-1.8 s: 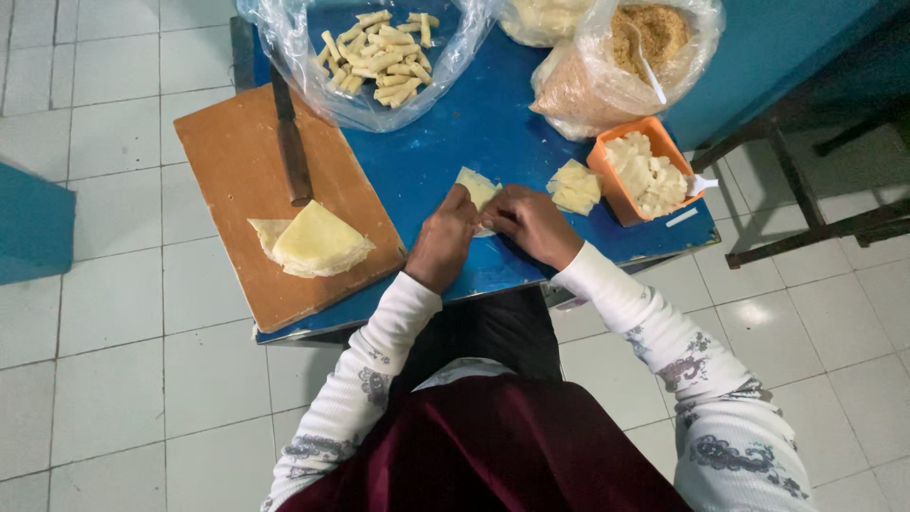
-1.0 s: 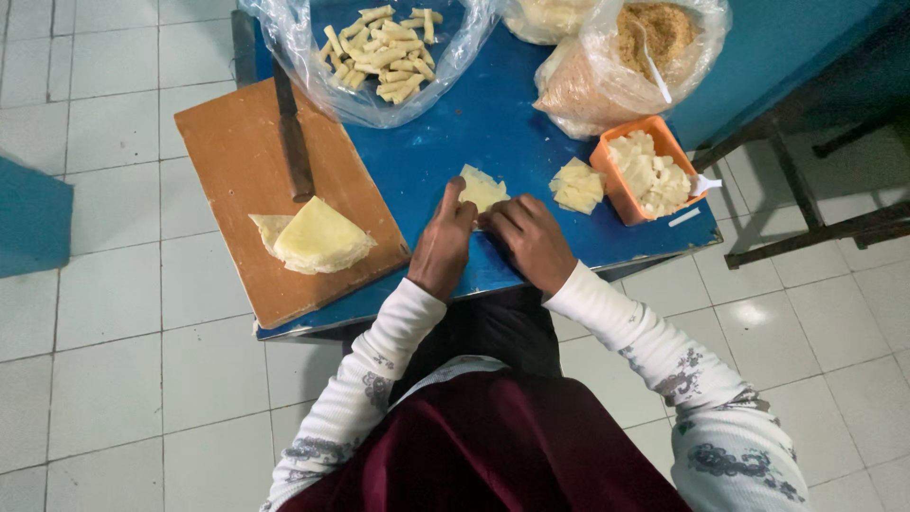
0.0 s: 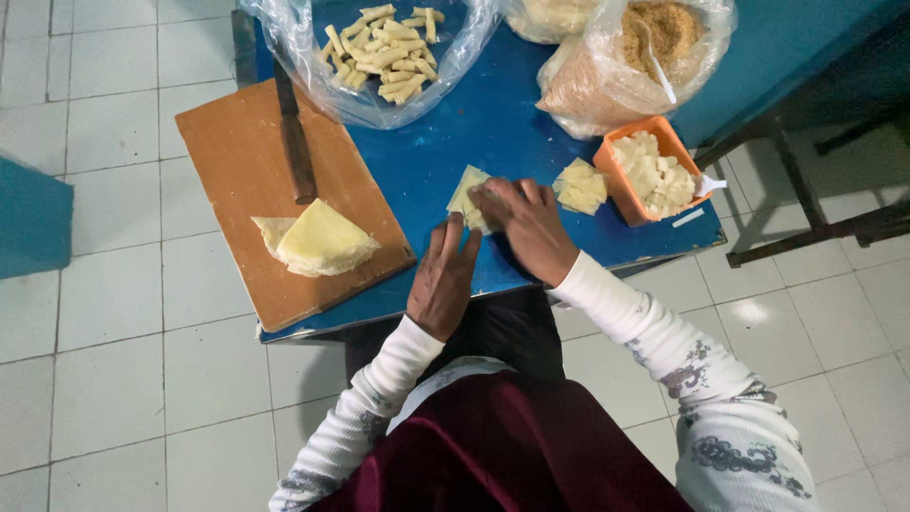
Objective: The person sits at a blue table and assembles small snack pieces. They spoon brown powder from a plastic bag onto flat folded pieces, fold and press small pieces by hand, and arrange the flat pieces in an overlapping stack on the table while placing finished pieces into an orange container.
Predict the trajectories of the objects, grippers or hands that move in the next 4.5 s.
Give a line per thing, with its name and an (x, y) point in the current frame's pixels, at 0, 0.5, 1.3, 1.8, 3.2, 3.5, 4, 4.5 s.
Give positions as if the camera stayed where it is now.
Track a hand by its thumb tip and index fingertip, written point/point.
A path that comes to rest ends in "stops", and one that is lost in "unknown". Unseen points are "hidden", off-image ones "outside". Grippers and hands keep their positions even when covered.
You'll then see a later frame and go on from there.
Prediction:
small pale pastry wrapper: (479, 198) (492, 202) (535, 214) (532, 213) (492, 252) (498, 238) (496, 252) (499, 251)
left hand: (459, 262)/(473, 229) (463, 259)/(474, 231) (486, 232)/(475, 204) (503, 235)/(501, 205) (488, 236)/(499, 236) (482, 229)/(489, 225) (495, 262)/(501, 239) (506, 266)/(500, 242)
right hand: (501, 219)/(473, 191) (504, 208)/(494, 195) (574, 227)/(539, 195) (542, 220)/(540, 177) (537, 196)/(542, 200) (507, 248)/(511, 223) (509, 257)/(510, 242) (511, 252)/(510, 242)

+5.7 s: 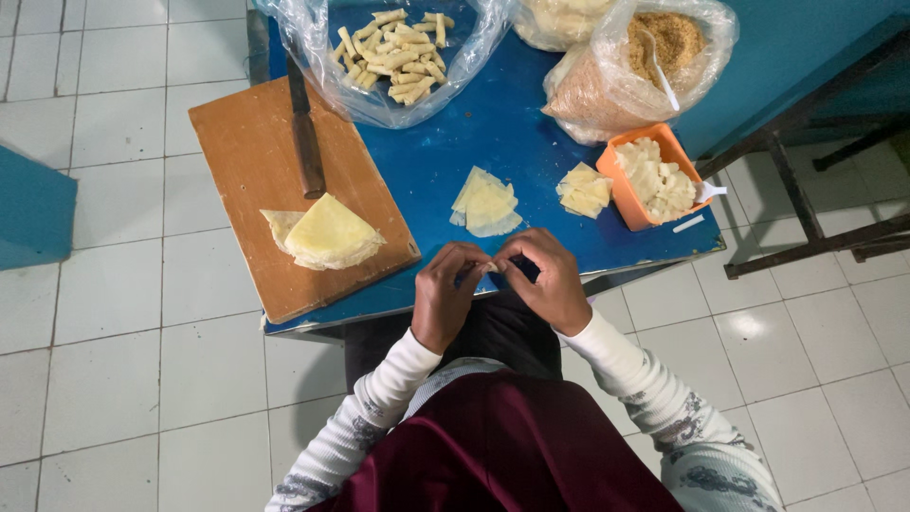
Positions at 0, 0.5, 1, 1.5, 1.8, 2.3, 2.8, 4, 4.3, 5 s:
left hand: (488, 266)/(484, 260) (487, 268)/(484, 263) (486, 275)/(488, 264) (482, 292)/(489, 280) (473, 282)/(469, 268) (477, 285)/(474, 270) (481, 270)/(481, 265) (490, 269)/(490, 262) (488, 266)/(486, 253) (481, 270)/(482, 252)
right hand: (502, 262)/(503, 258) (506, 257)/(506, 257) (496, 239)/(500, 238) (500, 232)/(495, 225) (507, 278)/(502, 261) (507, 290)/(502, 268) (497, 281)/(495, 268) (501, 267)/(502, 254) stops

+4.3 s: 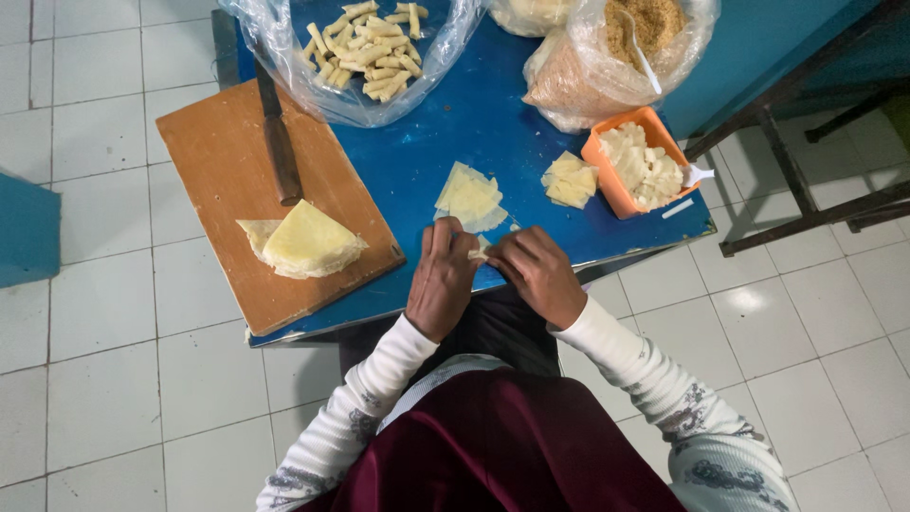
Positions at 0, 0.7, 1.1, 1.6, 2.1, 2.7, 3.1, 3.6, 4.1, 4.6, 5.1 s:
white plastic spoon: (643, 60) (643, 60) (643, 60) (643, 60) (638, 54) (651, 53) (662, 57) (654, 67) (647, 75) (508, 209) (504, 213)
small pale pastry wrapper: (479, 252) (476, 255) (471, 250) (430, 95) hidden hidden hidden hidden hidden hidden hidden
left hand: (478, 261)/(475, 248) (471, 265)/(471, 247) (453, 253)/(462, 237) (458, 228)/(447, 216) (461, 210)/(459, 204) (465, 212)/(455, 188) (466, 208)/(448, 179) (469, 207)/(457, 183) (454, 208)/(457, 190) (461, 208)/(456, 202) (445, 215)/(444, 216)
right hand: (491, 261)/(494, 249) (496, 262)/(488, 245) (499, 262)/(480, 237) (465, 113)/(455, 86) (645, 61)/(651, 57) (657, 56)/(654, 40) (678, 69)/(677, 57) (674, 70)/(671, 63) (668, 99)/(662, 89) (537, 220)/(528, 214) (533, 221)/(520, 211)

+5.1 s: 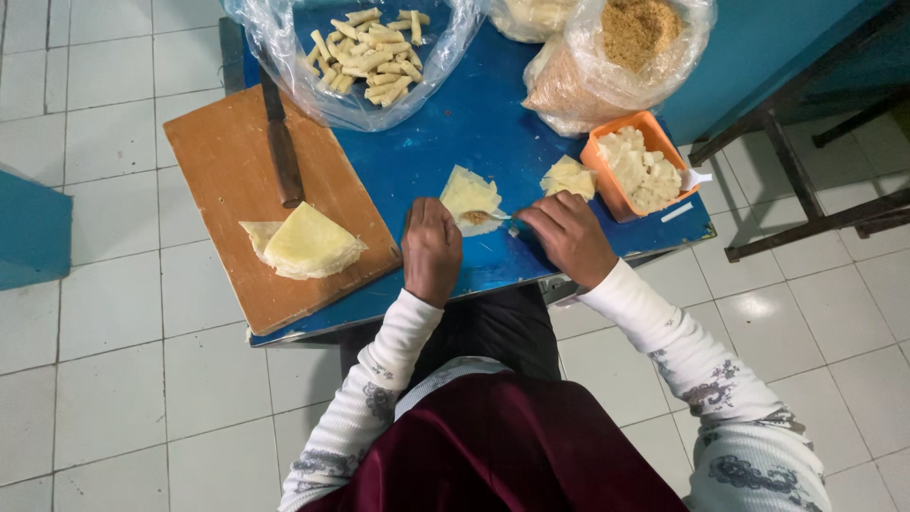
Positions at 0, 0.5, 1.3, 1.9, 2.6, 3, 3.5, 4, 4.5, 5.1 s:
white plastic spoon: (505, 216) (609, 109) (638, 54) stops
left hand: (446, 219)/(445, 219) (458, 217)/(458, 216) (465, 217)/(473, 203) (468, 238)/(472, 203) (475, 236)/(474, 204) (474, 228)/(474, 202) (468, 215)/(469, 207) (466, 206)/(465, 205) (468, 208)/(464, 205) (462, 213)/(459, 198)
right hand: (533, 225)/(520, 215) (637, 136)/(633, 131) (510, 213)/(512, 208) (506, 219)/(502, 212) (508, 211)/(509, 205) (485, 239)/(485, 202) (478, 213)/(477, 207) (476, 213)/(479, 207) (478, 217)/(479, 207) (483, 214)/(480, 205)

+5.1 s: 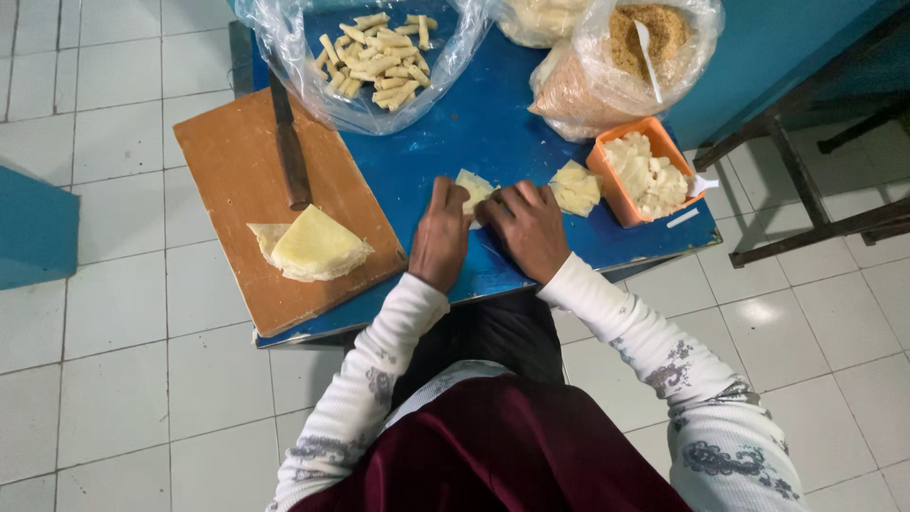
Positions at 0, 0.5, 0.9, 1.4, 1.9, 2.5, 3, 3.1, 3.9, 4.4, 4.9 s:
white plastic spoon: (647, 58) (647, 58) (647, 58) (647, 58) (654, 57) (671, 63) (509, 194) (502, 202) (508, 186) (658, 54) (654, 63)
small pale pastry wrapper: (475, 199) (472, 182) (471, 183) (393, 22) hidden hidden hidden hidden hidden hidden hidden
left hand: (468, 217)/(465, 201) (464, 244)/(469, 219) (465, 246)/(471, 217) (471, 240)/(464, 220) (451, 225)/(451, 211) (447, 221)/(446, 210) (447, 221)/(443, 216) (451, 218)/(445, 216) (462, 208)/(451, 195) (477, 218)/(464, 197) (482, 225)/(466, 199)
right hand: (488, 218)/(486, 209) (497, 185)/(468, 155) (471, 182)/(451, 149) (565, 10)/outside (670, 73)/(670, 65) (689, 78)/(682, 63) (538, 200)/(526, 194) (529, 206)/(519, 200) (553, 188)/(540, 177) (655, 82)/(650, 74) (499, 202)/(506, 194)

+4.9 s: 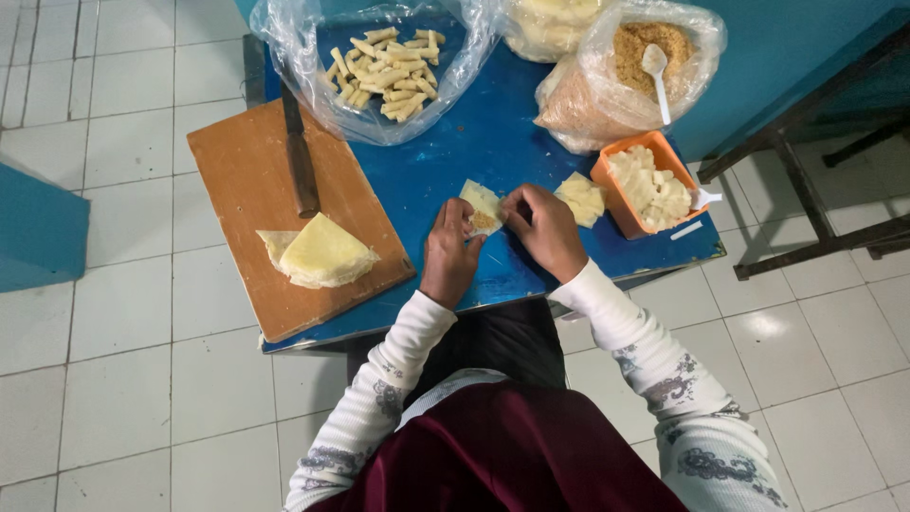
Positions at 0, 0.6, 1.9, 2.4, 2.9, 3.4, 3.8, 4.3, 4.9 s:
left hand: (486, 234)/(471, 209) (488, 240)/(480, 206) (467, 206)/(466, 161) (475, 231)/(468, 206) (478, 228)/(469, 207) (476, 216)/(474, 207) (475, 213)/(472, 205) (474, 212)/(470, 207) (463, 231)/(461, 210)
right hand: (503, 212)/(510, 205) (490, 220)/(492, 214) (480, 220)/(473, 207) (478, 214)/(482, 209) (477, 213)/(481, 208) (475, 210)/(478, 205) (476, 218)/(478, 208) (478, 215)/(478, 202) (489, 207)/(467, 178)

